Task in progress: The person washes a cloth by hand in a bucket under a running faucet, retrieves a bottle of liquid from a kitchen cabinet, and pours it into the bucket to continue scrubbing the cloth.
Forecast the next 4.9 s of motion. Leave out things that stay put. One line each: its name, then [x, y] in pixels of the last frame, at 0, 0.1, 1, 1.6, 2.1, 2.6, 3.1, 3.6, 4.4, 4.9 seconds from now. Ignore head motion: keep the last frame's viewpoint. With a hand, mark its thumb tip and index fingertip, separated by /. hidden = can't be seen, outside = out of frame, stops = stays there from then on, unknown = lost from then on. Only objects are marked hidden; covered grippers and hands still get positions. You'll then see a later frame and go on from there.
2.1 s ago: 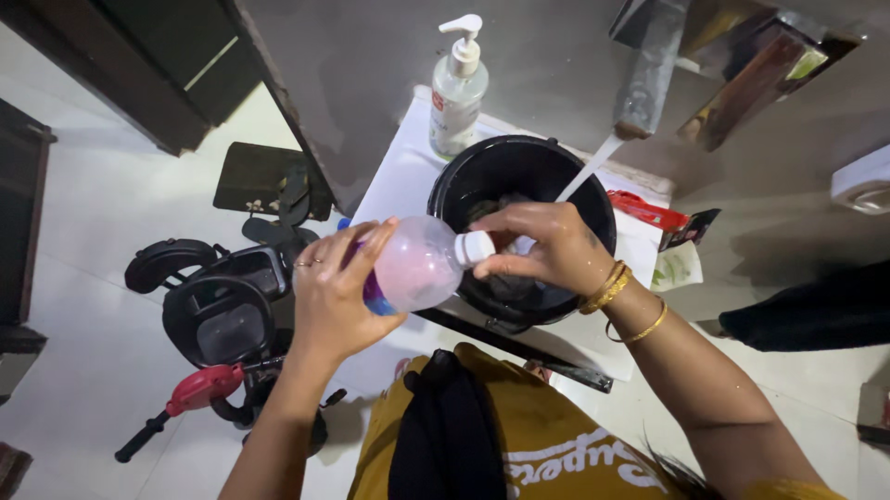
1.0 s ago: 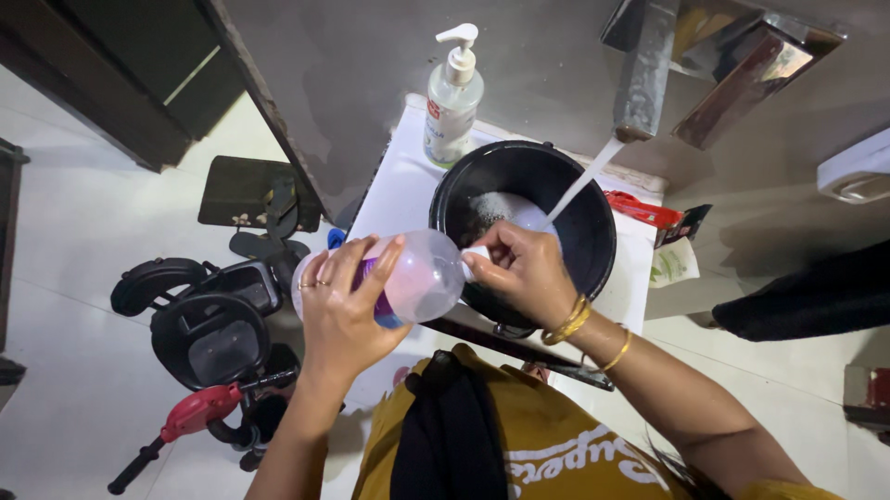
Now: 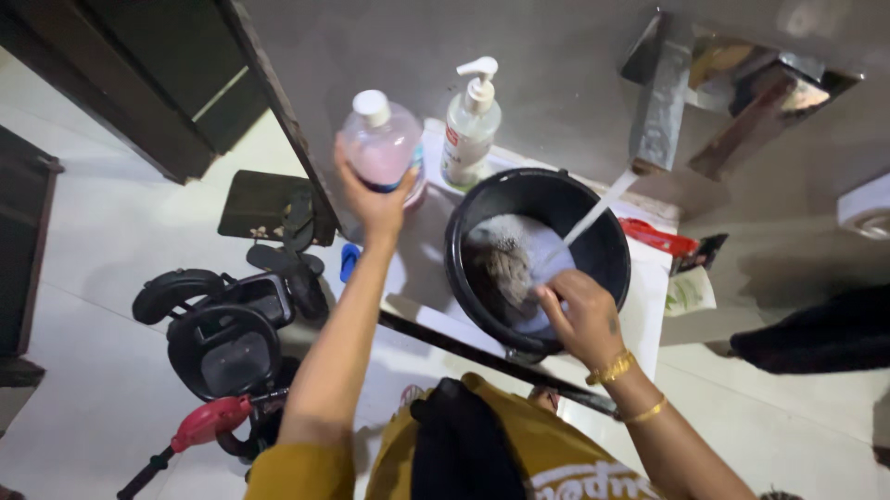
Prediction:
clear bottle of pink liquid: [382, 150] [409, 131] [454, 131] stops
gray-brown cloth: [506, 272] [506, 272] [519, 273] [531, 284] [546, 276] [560, 287] [587, 283] [568, 289] [706, 244] [562, 283]
left hand: [417, 170]/[341, 136] [441, 153]/[368, 118] [503, 255]/[493, 217] [500, 261]/[507, 237] [483, 261]/[508, 233] [476, 260]/[507, 237] [473, 266]/[498, 234] [521, 318]/[508, 311] [592, 220]/[587, 198] [518, 304]/[517, 296]
right hand: [537, 289]/[546, 292] [547, 297]/[556, 306] [520, 297]/[513, 273] [534, 293]/[523, 273] [552, 272]/[542, 261] [556, 274]/[535, 266] [560, 283]/[559, 274] [581, 258]/[572, 251] [585, 252]/[577, 232] [578, 246]/[572, 238]

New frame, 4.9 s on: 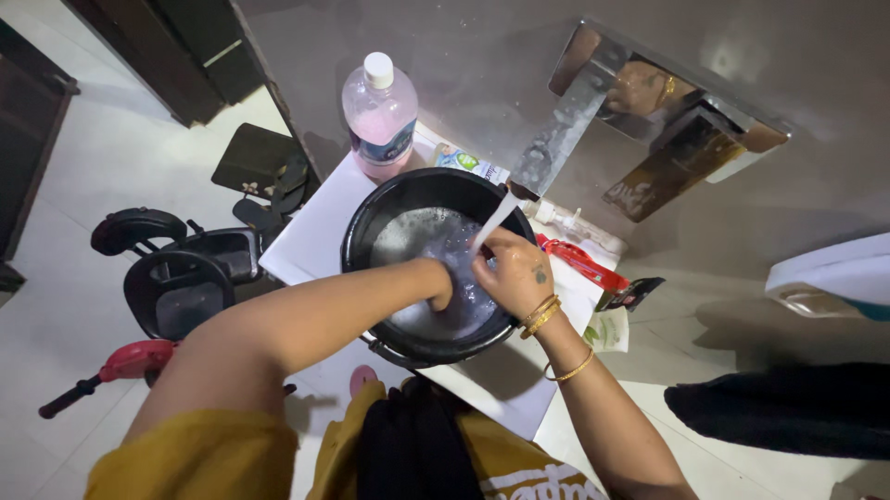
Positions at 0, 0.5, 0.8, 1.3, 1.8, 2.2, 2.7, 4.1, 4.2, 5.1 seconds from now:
gray-brown cloth: [458, 289] [438, 258] [443, 226] [460, 218] [476, 209] [458, 130] [443, 264] [439, 238] [452, 234] [468, 241]
left hand: [441, 303]/[446, 295] [484, 178]/[475, 169] [474, 125]/[450, 120] [447, 298]/[448, 294] [548, 127]/[515, 101] [434, 12]/outside [421, 293]/[429, 241] [402, 218]/[434, 196] [399, 216]/[424, 202] [443, 226]/[454, 206]
right hand: [477, 255]/[475, 245] [485, 252]/[478, 241] [481, 262]/[480, 252] [481, 267]/[469, 252] [442, 258]/[437, 225] [465, 274]/[453, 230] [461, 280]/[451, 273] [512, 222]/[468, 209] [518, 208]/[482, 197] [534, 227]/[509, 216]

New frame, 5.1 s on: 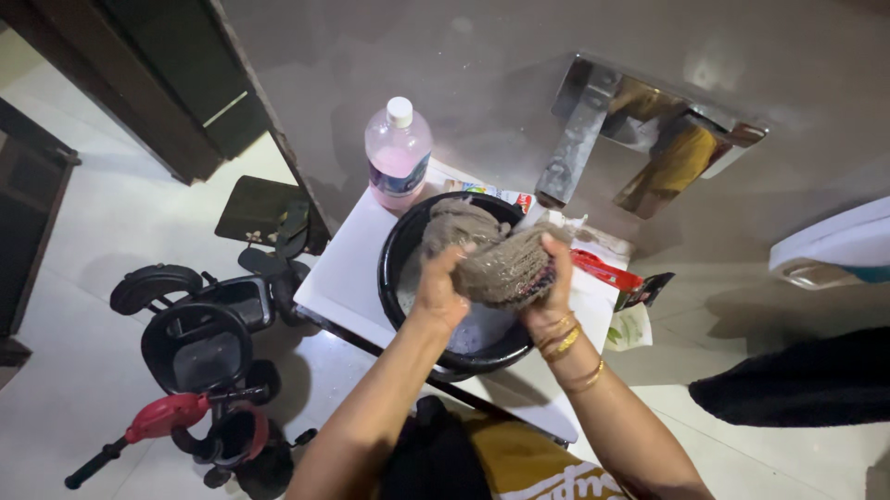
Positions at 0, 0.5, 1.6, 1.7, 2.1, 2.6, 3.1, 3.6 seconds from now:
gray-brown cloth: [491, 257] [471, 275] [433, 296] [431, 295] [449, 284] [465, 256] [451, 284] [459, 309]
left hand: [469, 244]/[474, 226] [477, 280]/[461, 234] [398, 253]/[391, 235] [388, 249]/[387, 238] [413, 220]/[446, 225] [447, 237]/[425, 198] [507, 351]/[511, 348] [496, 383]/[486, 374]
right hand: [550, 237]/[523, 231] [496, 257]/[461, 268] [537, 281]/[557, 231] [548, 285]/[565, 252] [469, 341]/[459, 361] [523, 250]/[503, 234] [466, 289]/[447, 266] [436, 268]/[436, 281]

